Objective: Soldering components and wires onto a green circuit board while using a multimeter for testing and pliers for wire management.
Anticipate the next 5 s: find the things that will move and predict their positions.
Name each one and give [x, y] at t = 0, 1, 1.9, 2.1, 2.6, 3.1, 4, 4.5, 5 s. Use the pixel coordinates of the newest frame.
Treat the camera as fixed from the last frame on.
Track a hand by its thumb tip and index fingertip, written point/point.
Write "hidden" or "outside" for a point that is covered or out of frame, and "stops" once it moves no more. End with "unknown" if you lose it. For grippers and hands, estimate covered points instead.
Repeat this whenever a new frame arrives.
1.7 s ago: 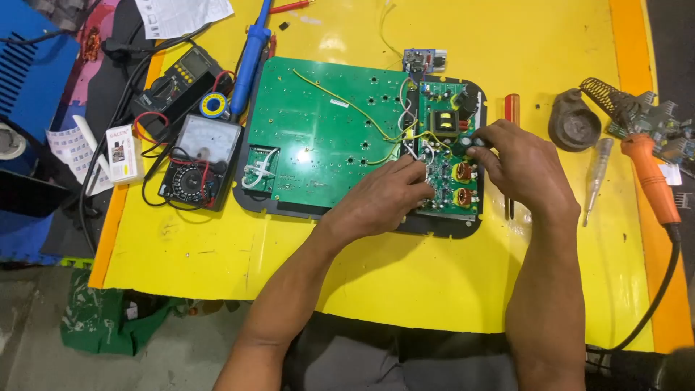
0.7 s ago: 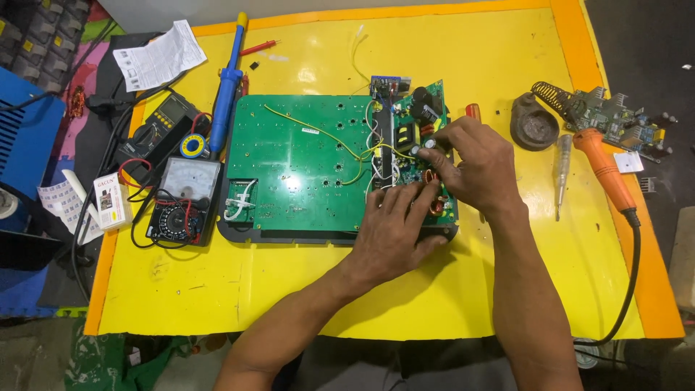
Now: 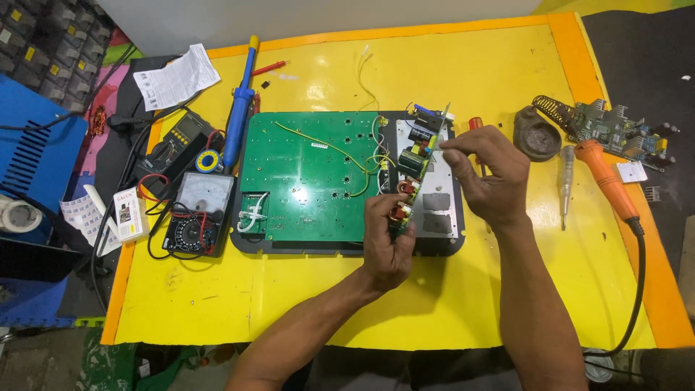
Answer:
narrow green circuit board: [419, 168] [397, 165] [394, 165] [399, 163] [393, 172] [394, 169] [394, 172] stops
small blue circuit module: [427, 114] [438, 115] [436, 114] [442, 116] [446, 120] [480, 123] [475, 125] [478, 140] [464, 151]
left hand: [407, 225]/[405, 198] [382, 209]/[372, 183] [376, 196]/[374, 175] [377, 198]/[377, 174] [340, 188]/[351, 169] [335, 186]/[343, 167] [338, 184]/[346, 165] [337, 182]/[346, 163] [333, 180]/[344, 163]
right hand: [447, 147]/[441, 144] [452, 131]/[456, 110] [451, 134]/[453, 111] [455, 129]/[457, 108] [471, 120]/[462, 117] [511, 114]/[497, 120] [510, 114]/[491, 123] [508, 113]/[493, 133] [492, 123]/[479, 144]

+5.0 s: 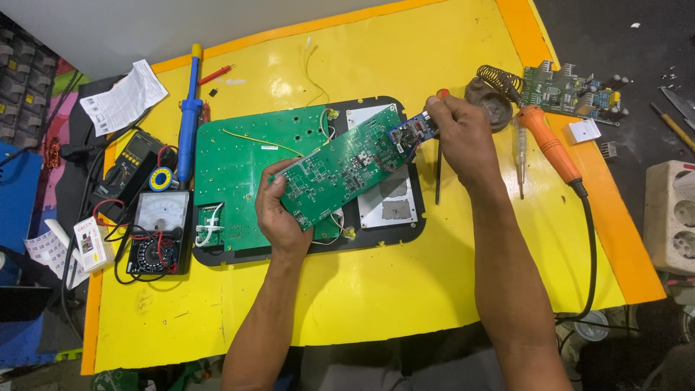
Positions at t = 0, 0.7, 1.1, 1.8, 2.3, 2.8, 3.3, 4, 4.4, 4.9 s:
narrow green circuit board: [342, 168] [351, 173] [362, 184] [374, 193] [377, 202] [372, 209] stops
small blue circuit module: [414, 133] [430, 153] [434, 196] [429, 247] [420, 272] [410, 275] [408, 276] [388, 291] [362, 280] [377, 283]
left hand: [279, 182]/[288, 163] [284, 177]/[296, 157] [305, 174]/[301, 147] [323, 173]/[317, 146] [327, 173]/[331, 147] [332, 172]/[335, 146] [338, 184]/[333, 157] [395, 292]/[390, 269] [386, 283]/[372, 271] [391, 280]/[384, 270]
right hand: [435, 101]/[428, 124] [449, 114]/[439, 133] [459, 166]/[444, 182] [462, 234]/[441, 236] [454, 267]/[434, 265] [441, 271]/[423, 268] [440, 272]/[423, 265] [427, 313]/[421, 289] [424, 290]/[423, 276] [435, 272]/[446, 255]

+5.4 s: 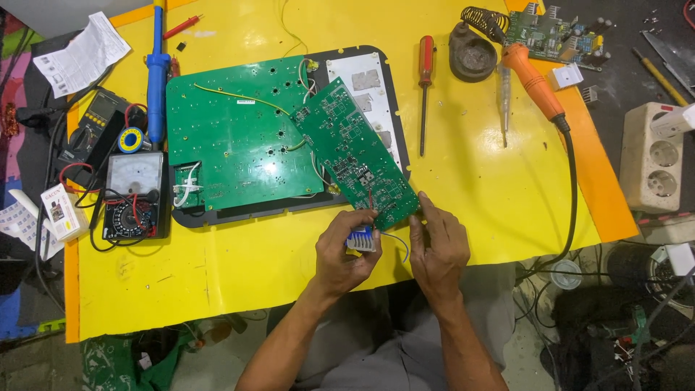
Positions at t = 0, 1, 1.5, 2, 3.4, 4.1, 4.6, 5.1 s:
narrow green circuit board: [356, 153] [356, 153] [356, 153] [356, 153] [356, 153] [355, 161] [354, 164] [370, 136]
small blue circuit module: [362, 238] [353, 233] [353, 233] [353, 233] [355, 237] [321, 225] [339, 217] [356, 202]
left hand: [382, 237]/[372, 221] [377, 233]/[366, 218] [377, 232]/[366, 217] [376, 232]/[367, 218] [377, 234]/[367, 222] [332, 229]/[325, 214] [340, 231]/[324, 202] [365, 216]/[344, 180]
right hand: [414, 219]/[420, 198] [414, 218]/[421, 198] [413, 218]/[422, 198] [412, 219]/[422, 198] [400, 244]/[416, 214] [384, 210]/[388, 212] [395, 199]/[401, 203] [408, 163]/[419, 172]

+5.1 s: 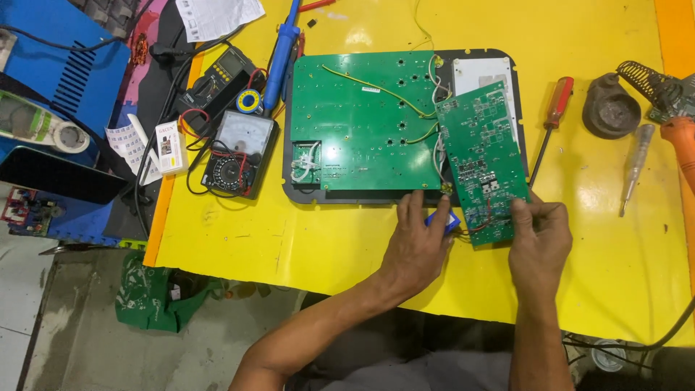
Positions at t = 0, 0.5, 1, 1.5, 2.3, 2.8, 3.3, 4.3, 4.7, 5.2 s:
narrow green circuit board: [483, 163] [495, 153] [492, 151] [494, 149] [495, 150] stops
small blue circuit module: [445, 222] [466, 214] stops
blue-handled cutting pliers: hidden hidden hidden hidden hidden [300, 10] [524, 276] [545, 284] [529, 263] [511, 270]
left hand: [451, 239]/[445, 199] [311, 174]/[316, 165] [271, 83]/[274, 77] [269, 84]/[270, 80] [274, 77]/[271, 62] [274, 41]/[281, 31] [492, 253]/[509, 247] [494, 248]/[502, 237] [509, 254]/[515, 247] [505, 257]/[512, 249]
right hand: [517, 202]/[525, 213] [532, 186]/[541, 197] [526, 189]/[534, 198] [503, 209]/[514, 214] [519, 202]/[521, 207] [519, 203]/[520, 208] [520, 229]/[509, 236] [569, 282]/[539, 242] [533, 272]/[510, 237] [498, 270]/[508, 237]

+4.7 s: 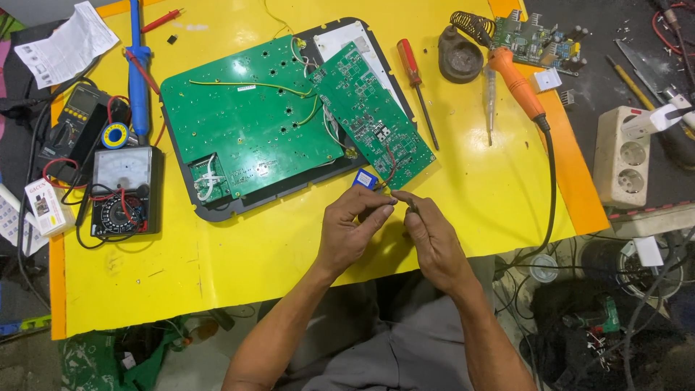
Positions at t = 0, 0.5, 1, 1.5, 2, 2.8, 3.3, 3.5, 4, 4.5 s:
blue-handled cutting pliers: [410, 209] [405, 220] [406, 222] [413, 221] [411, 214] [456, 179] [466, 193] stops
blue and yellow solder spool: [115, 135] [115, 135] [115, 135] [115, 135] [115, 135] [115, 135] [115, 135] [115, 135] [110, 131] [153, 24]
left hand: [392, 207]/[395, 199] [392, 210]/[394, 201] [391, 213]/[396, 204] [399, 216]/[404, 209] [405, 211]/[408, 211] [392, 192]/[393, 185] [377, 189]/[384, 181] [389, 187]/[395, 183] [392, 193]/[396, 188] [395, 198]/[396, 194]
right hand: [413, 215]/[393, 191] [395, 224]/[397, 192] [397, 227]/[398, 196] [405, 227]/[400, 203] [409, 221]/[404, 200] [441, 176]/[464, 155] [284, 157]/[286, 136] [180, 142]/[189, 137] [117, 129]/[111, 127] [182, 22]/[149, 2]

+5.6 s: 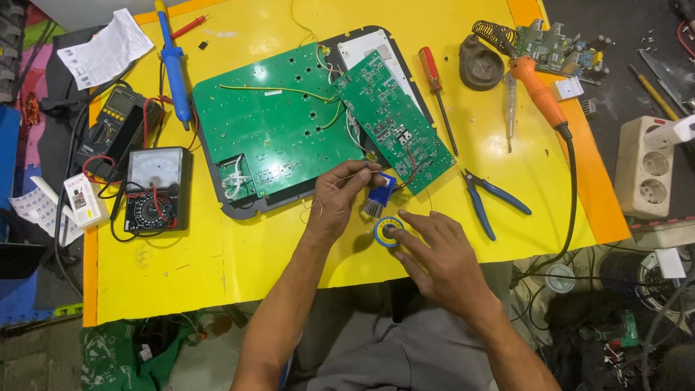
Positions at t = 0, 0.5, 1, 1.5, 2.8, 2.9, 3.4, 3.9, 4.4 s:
left hand: [366, 173]/[376, 165] [385, 184]/[391, 174] [391, 188]/[400, 183] [394, 197]/[405, 195] [430, 203]/[430, 203] [432, 208]/[432, 207] [428, 212]/[429, 213] [424, 215]/[424, 213] [424, 212]/[422, 211]
right hand: [394, 251]/[389, 231] [358, 210]/[356, 205] [411, 209]/[414, 204] [422, 215]/[417, 211] [436, 201]/[437, 204] [436, 202]/[438, 206] [436, 203]/[437, 206] [439, 201]/[436, 200] [536, 101]/[551, 84]

